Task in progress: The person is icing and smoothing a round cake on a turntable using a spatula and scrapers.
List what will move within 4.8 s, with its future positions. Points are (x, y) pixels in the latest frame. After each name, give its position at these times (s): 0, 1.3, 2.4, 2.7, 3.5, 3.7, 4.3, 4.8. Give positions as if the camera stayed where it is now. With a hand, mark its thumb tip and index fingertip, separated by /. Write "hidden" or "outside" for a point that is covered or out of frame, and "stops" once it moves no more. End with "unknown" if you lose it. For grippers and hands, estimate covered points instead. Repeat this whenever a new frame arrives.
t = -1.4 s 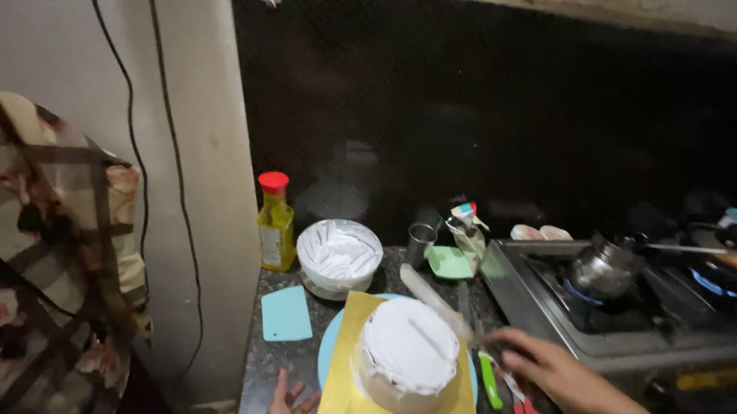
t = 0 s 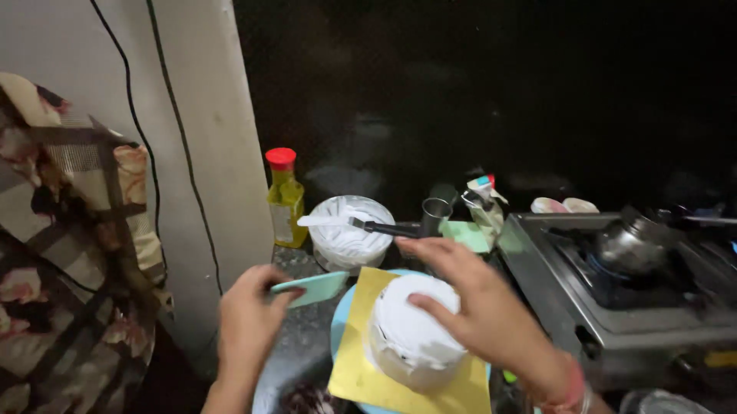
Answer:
light blue smooth-edged scraper: (311, 289) (544, 360) (496, 344) (488, 342) (481, 342) (483, 345) (484, 352) (485, 353)
maroon and white checkered cloth: (311, 401) (297, 283) (293, 292) stops
white iced cake on gold board: (417, 334) (417, 334) (429, 345) (426, 350) (424, 336) stops
light blue cake turntable: (410, 348) (410, 348) (420, 375) (418, 378) (419, 361) (419, 365) (415, 367) (413, 362)
left hand: (298, 291)/(285, 281) (301, 261)/(292, 251) (361, 386)/(360, 362) outside (403, 411)/(400, 396) outside outside/(387, 393) outside/(390, 395)
right hand: (409, 295)/(399, 242) (582, 377)/(580, 368) (503, 388)/(513, 374) (490, 388)/(504, 374) (476, 391)/(489, 373) (481, 394)/(491, 376) (480, 402)/(495, 388) (479, 401)/(496, 385)

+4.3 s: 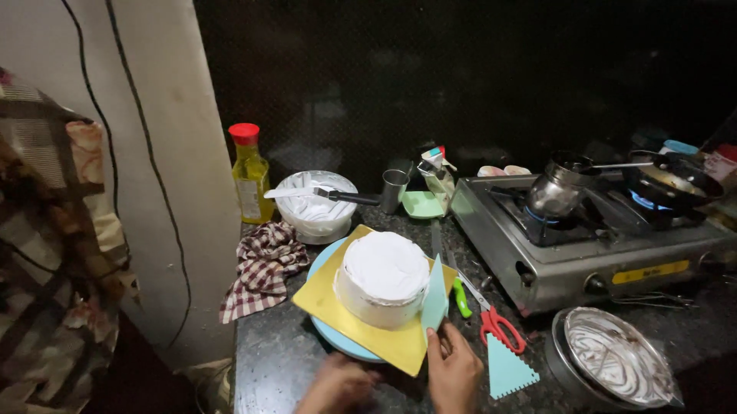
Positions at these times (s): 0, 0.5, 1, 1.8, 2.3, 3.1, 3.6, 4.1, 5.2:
left hand: (367, 377)/(357, 350) (349, 386)/(360, 354) (342, 378)/(336, 348) (386, 388)/(376, 356) (380, 385)/(366, 347) (354, 374)/(330, 344) (359, 362)/(352, 344) (366, 369)/(345, 348) (385, 392)/(370, 365)
right hand: (433, 332)/(445, 321) (433, 332)/(445, 319) (429, 328)/(442, 316) (422, 328)/(433, 315) stops

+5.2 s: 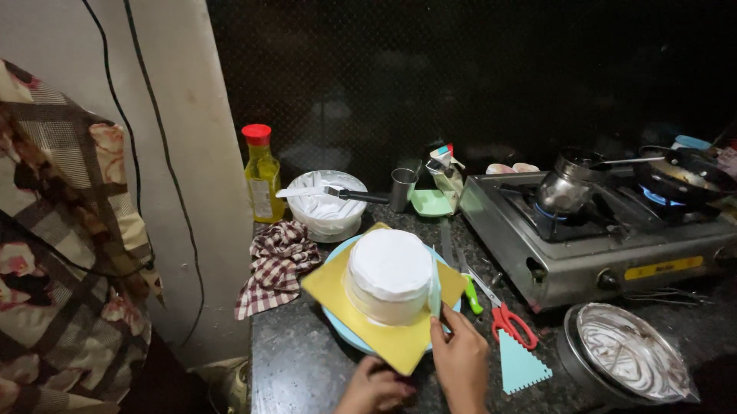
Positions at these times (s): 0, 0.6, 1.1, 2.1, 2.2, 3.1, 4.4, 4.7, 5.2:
light blue smooth-edged scraper: (435, 287) (441, 287) (445, 289) (445, 291) (445, 291) (446, 292) (448, 298) (450, 297) (445, 301)
left hand: (397, 381)/(381, 355) (406, 403)/(405, 369) (412, 394)/(403, 358) (420, 399)/(412, 356) (395, 376)/(381, 349) (399, 393)/(390, 352) (413, 382)/(395, 348) (382, 372)/(374, 342) (400, 384)/(386, 351)
right hand: (433, 320)/(442, 301) (439, 321)/(450, 308) (443, 322)/(457, 311) (443, 323)/(461, 315) (442, 322)/(457, 312) (444, 324)/(459, 315) (444, 333)/(456, 320) (446, 330)/(459, 318) (444, 337)/(458, 326)

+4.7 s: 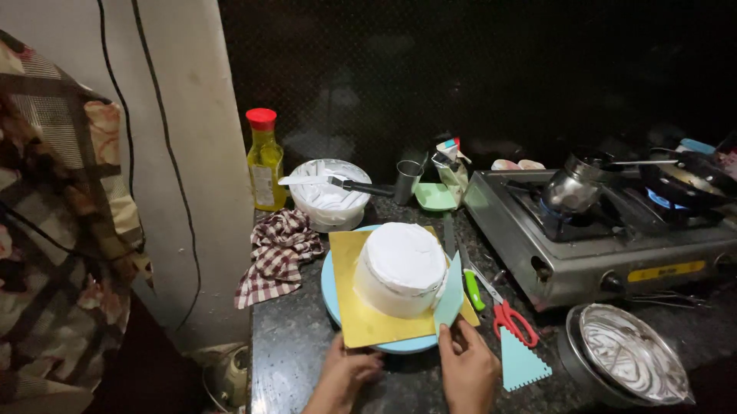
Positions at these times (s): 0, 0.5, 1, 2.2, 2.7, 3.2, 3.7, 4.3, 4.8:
black-handled icing spatula: (336, 182) (336, 182) (336, 182) (336, 182) (318, 176) (329, 166) (345, 174) (348, 146) (348, 167)
light blue smooth-edged scraper: (449, 294) (444, 298) (510, 276) (300, 133) (273, 177) (274, 208) (263, 192) (286, 186) (282, 190)
white iced cake on gold board: (401, 269) (399, 268) (376, 218) stops
light blue cake turntable: (393, 291) (393, 293) (367, 174) stops
left hand: (378, 368)/(371, 337) (396, 380)/(382, 346) (318, 325)/(307, 314) (326, 178)/(296, 145) (270, 185)/(272, 186) (260, 212)/(266, 213) (247, 200)/(254, 202) (266, 179)/(274, 183) (269, 182)/(274, 185)
right hand: (444, 327)/(458, 315) (442, 334)/(456, 323) (530, 308)/(533, 298) (323, 136)/(309, 134) (327, 187)/(319, 163) (341, 183)/(335, 164) (375, 187)/(353, 177) (367, 150)/(353, 142) (364, 169)/(353, 163)

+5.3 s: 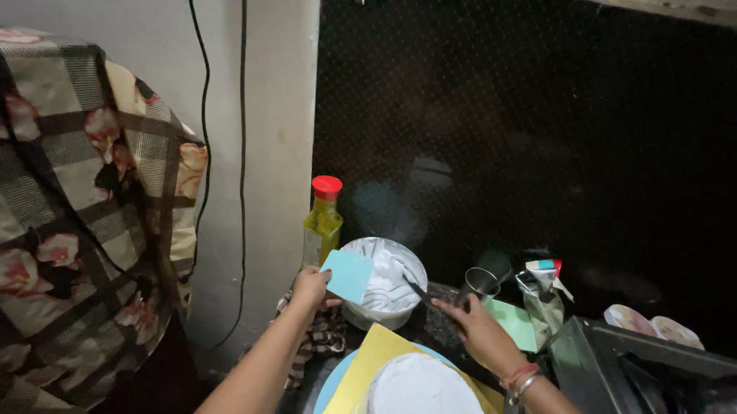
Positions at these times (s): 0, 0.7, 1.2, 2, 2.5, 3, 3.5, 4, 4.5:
black-handled icing spatula: (428, 300) (490, 323) (477, 322) outside outside (500, 397) (502, 404) (499, 413) (506, 412)
light blue smooth-edged scraper: (347, 275) (347, 275) (346, 279) (310, 355) (300, 360) (289, 366) (288, 351) (299, 352) (292, 368)
white iced cake on gold board: (423, 391) (423, 391) (423, 391) (423, 391) outside outside outside outside outside
light blue cake turntable: (403, 399) (403, 399) (403, 399) (403, 399) outside outside outside outside outside
left hand: (330, 269)/(331, 273) (332, 271)/(332, 272) (331, 276)/(329, 276) (288, 370)/(301, 368) (283, 382)/(302, 379) (270, 392)/(291, 385) (271, 378)/(288, 373) (279, 375)/(300, 369) (275, 392)/(295, 384)
right hand: (454, 330)/(434, 303) (524, 346)/(510, 328) (487, 328)/(477, 326) outside outside outside/(507, 409) outside outside outside

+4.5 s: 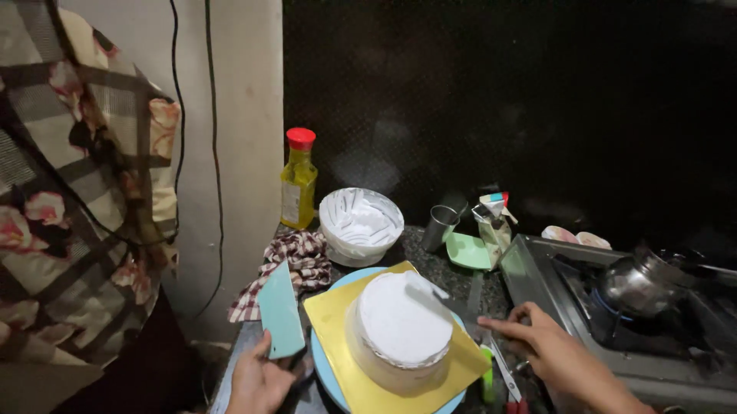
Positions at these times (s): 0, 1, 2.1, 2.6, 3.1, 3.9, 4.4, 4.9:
black-handled icing spatula: (469, 316) (461, 295) (435, 355) (442, 377) (428, 357) (466, 345) (450, 351) (460, 376)
light blue smooth-edged scraper: (280, 312) (287, 324) (280, 352) (280, 340) (291, 326) (308, 354) (294, 343) (301, 354)
white iced cake on gold board: (401, 329) (395, 320) (392, 321) (402, 328) (409, 331) (419, 337) (414, 338) (413, 335)
light blue cake turntable: (390, 346) (389, 338) (388, 343) (394, 348) (399, 349) (407, 357) stops
left hand: (266, 333)/(283, 325) (270, 340)/(287, 327) (264, 369)/(287, 355) (267, 352)/(285, 337) (276, 336)/(299, 327) (295, 358)/(315, 344) (282, 341)/(301, 329) (289, 353)/(313, 346)
right hand: (526, 359)/(474, 332) (494, 328)/(467, 305) (476, 368)/(479, 362) outside/(454, 390) (461, 410)/(427, 374) (494, 383)/(463, 344) (484, 395)/(447, 346) outside/(460, 379)

